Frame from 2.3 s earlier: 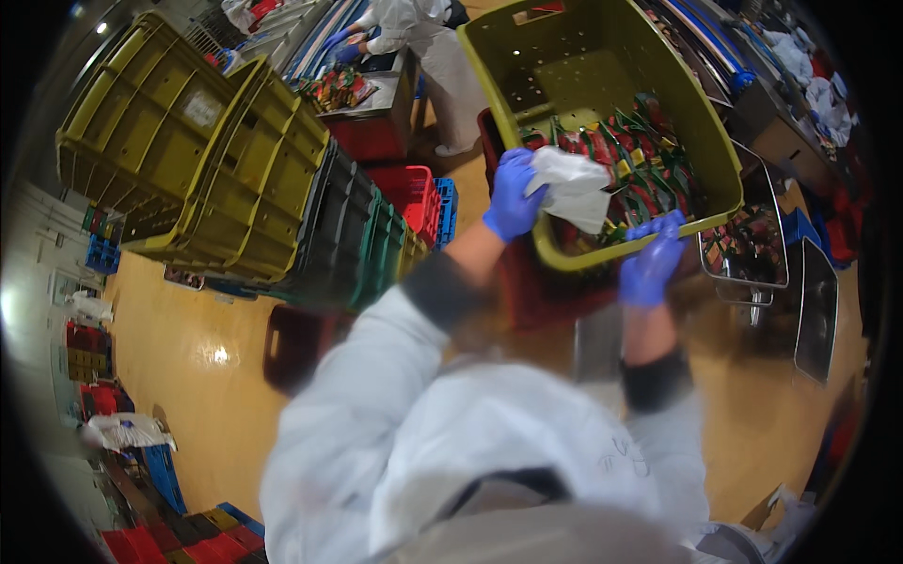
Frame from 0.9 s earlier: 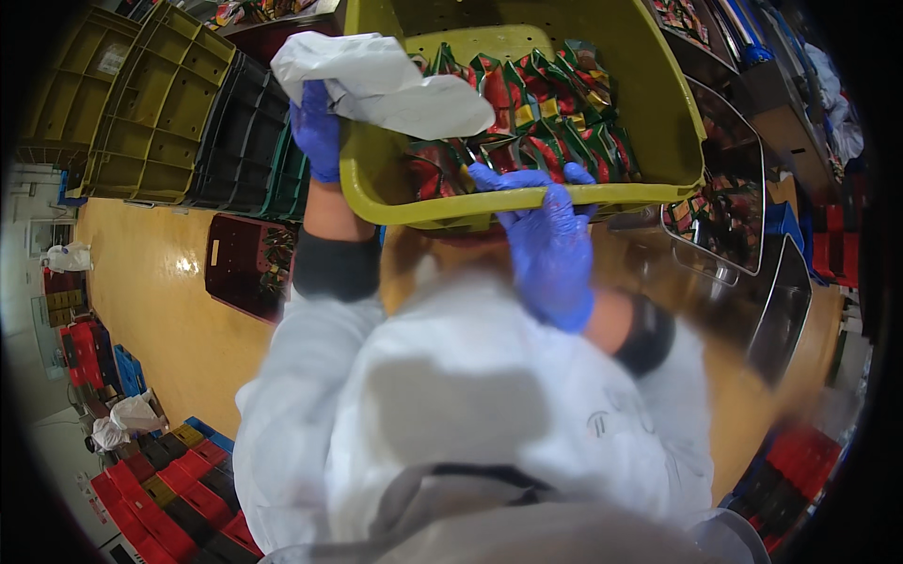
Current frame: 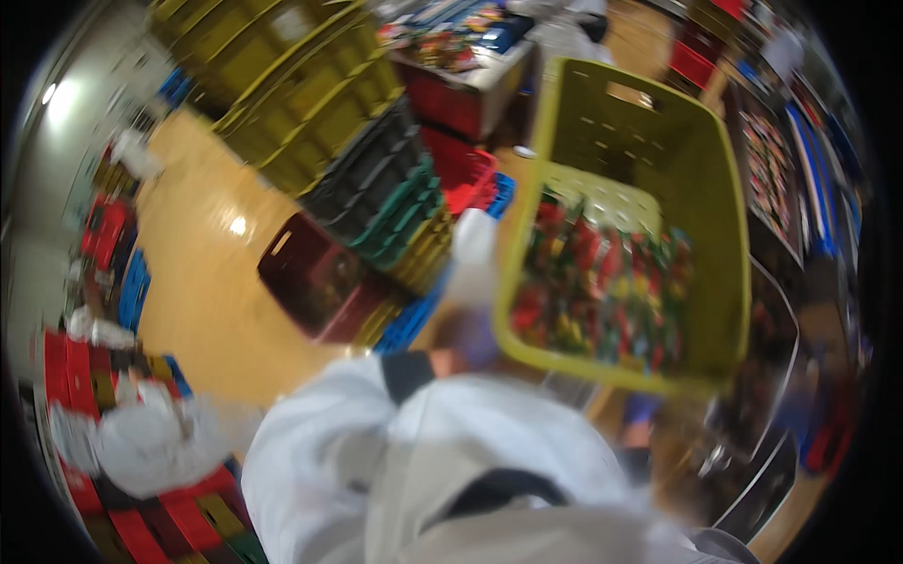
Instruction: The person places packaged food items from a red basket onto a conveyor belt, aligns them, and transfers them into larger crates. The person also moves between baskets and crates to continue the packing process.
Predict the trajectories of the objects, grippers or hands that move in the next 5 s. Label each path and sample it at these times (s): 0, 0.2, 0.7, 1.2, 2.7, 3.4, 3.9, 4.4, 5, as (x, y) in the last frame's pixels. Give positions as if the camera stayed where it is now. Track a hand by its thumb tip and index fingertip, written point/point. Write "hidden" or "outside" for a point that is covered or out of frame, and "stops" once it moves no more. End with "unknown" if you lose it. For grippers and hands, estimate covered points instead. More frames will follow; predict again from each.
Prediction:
olive-green plastic crate: (624, 233) (636, 243) (650, 219) (644, 145) (656, 78) (656, 53) (653, 40) (647, 25) (652, 7)
white wiping cloth: (473, 247) (502, 266) (503, 201) (529, 108) (582, 43) (595, 36) (596, 31) (618, 28) (621, 21)
left hand: (497, 299)/(506, 292) (512, 311)/(521, 306) (526, 245)/(534, 243) (549, 143)/(553, 140) (603, 58)/(606, 61) (613, 42)/(612, 44) (608, 38)/(610, 37) (628, 26)/(626, 30) (619, 13)/(618, 18)
right hand: (647, 347)/(670, 343) (646, 336)/(670, 334) (650, 310)/(676, 312) (669, 223)/(696, 229) (688, 102)/(705, 103) (687, 70)/(702, 78) (683, 50)/(694, 59) (683, 41)/(692, 42) (668, 6)/(670, 2)

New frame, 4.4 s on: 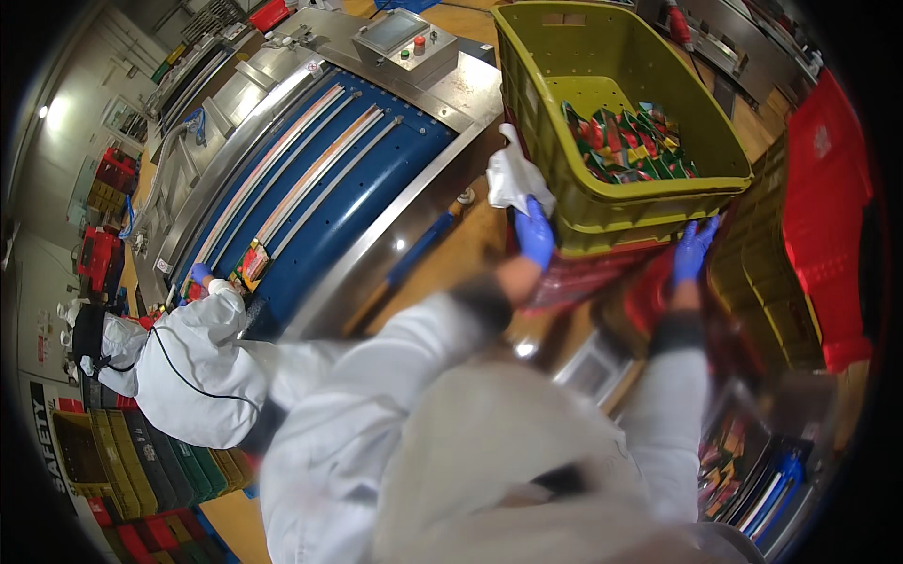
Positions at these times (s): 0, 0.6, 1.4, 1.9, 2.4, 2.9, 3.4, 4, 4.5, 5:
olive-green plastic crate: (621, 127) (638, 118) (650, 122) (635, 45) stops
white wiping cloth: (516, 176) (537, 143) (475, 94) (463, 83) stops
bunch of tocino packets: hidden hidden hidden (659, 89) (661, 113) (637, 86) outside (338, 97) (346, 118) (335, 113)
left hand: (527, 197)/(530, 192) (519, 143)/(524, 143) (471, 95)/(460, 106) (447, 96)/(414, 71) (443, 109)/(419, 86) (445, 124)/(433, 97) (397, 148)/(378, 122) (309, 238)/(287, 227) (347, 170)/(326, 155) (361, 136)/(353, 135)
right hand: (690, 218)/(715, 217) (674, 167)/(688, 149) (724, 162)/(725, 169) (705, 114)/(705, 86) (672, 130)/(653, 109) (648, 105)/(644, 107) outside (324, 77)/(315, 77) (344, 108)/(348, 104) (350, 112)/(346, 101)

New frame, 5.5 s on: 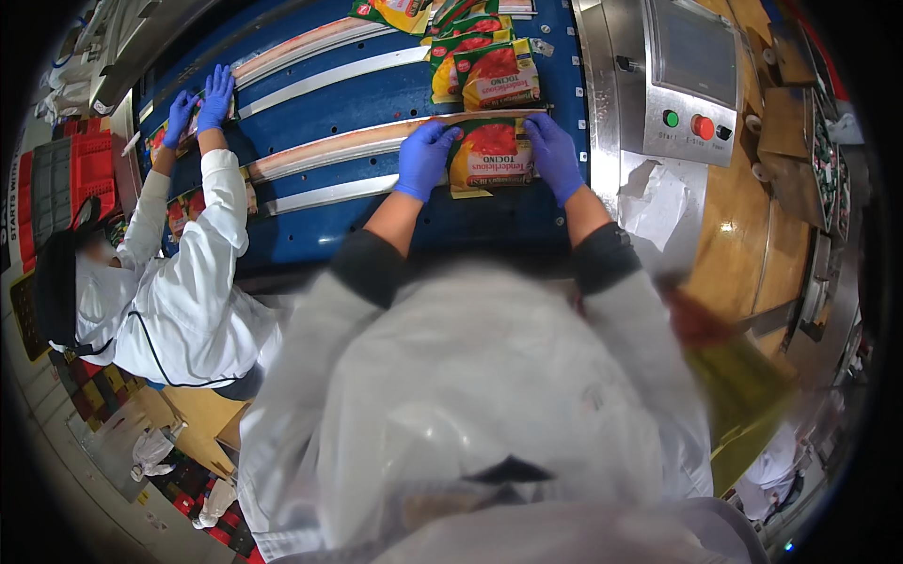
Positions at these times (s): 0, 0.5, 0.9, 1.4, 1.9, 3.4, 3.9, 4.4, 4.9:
red and green tocino packet: (498, 78) (497, 78) (449, 110) (420, 156) (425, 153) (411, 151) stops
red and green tocino packet: hidden hidden (473, 68) (473, 68) (474, 71) (346, 167) stops
red and green tocino packet: hidden hidden hidden hidden hidden (431, 66) (382, 96) (303, 177) (287, 184)
left hand: (457, 135)/(453, 132) (507, 165)/(511, 125) (431, 120)/(424, 94) (390, 137)/(376, 138) (437, 168)/(440, 127) (424, 114)/(406, 75) (396, 106)/(394, 88) (283, 159)/(284, 160) (313, 155)/(287, 133)
right hand: (527, 124)/(527, 119) (526, 55)/(537, 54) (490, 110)/(484, 102) (457, 129)/(462, 123) (516, 53)/(522, 38) (460, 53)/(465, 49) (420, 96)/(412, 73) (332, 149)/(333, 150) (321, 118)/(323, 103)

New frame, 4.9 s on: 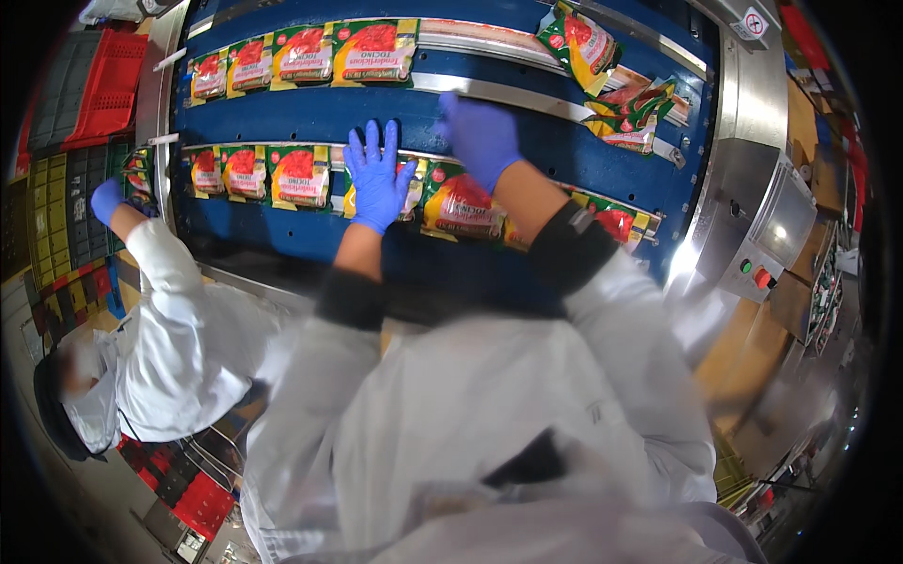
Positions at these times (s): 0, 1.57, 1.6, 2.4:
red and green tocino packet: (381, 188) (403, 183) stops
left hand: (410, 159)/(390, 122) (441, 42)/(413, 14) (454, 51)/(427, 20) (525, 143)/(519, 117)
right hand: (444, 126)/(452, 110) (569, 71)/(592, 66) (596, 85)/(620, 84) (560, 139)/(570, 127)

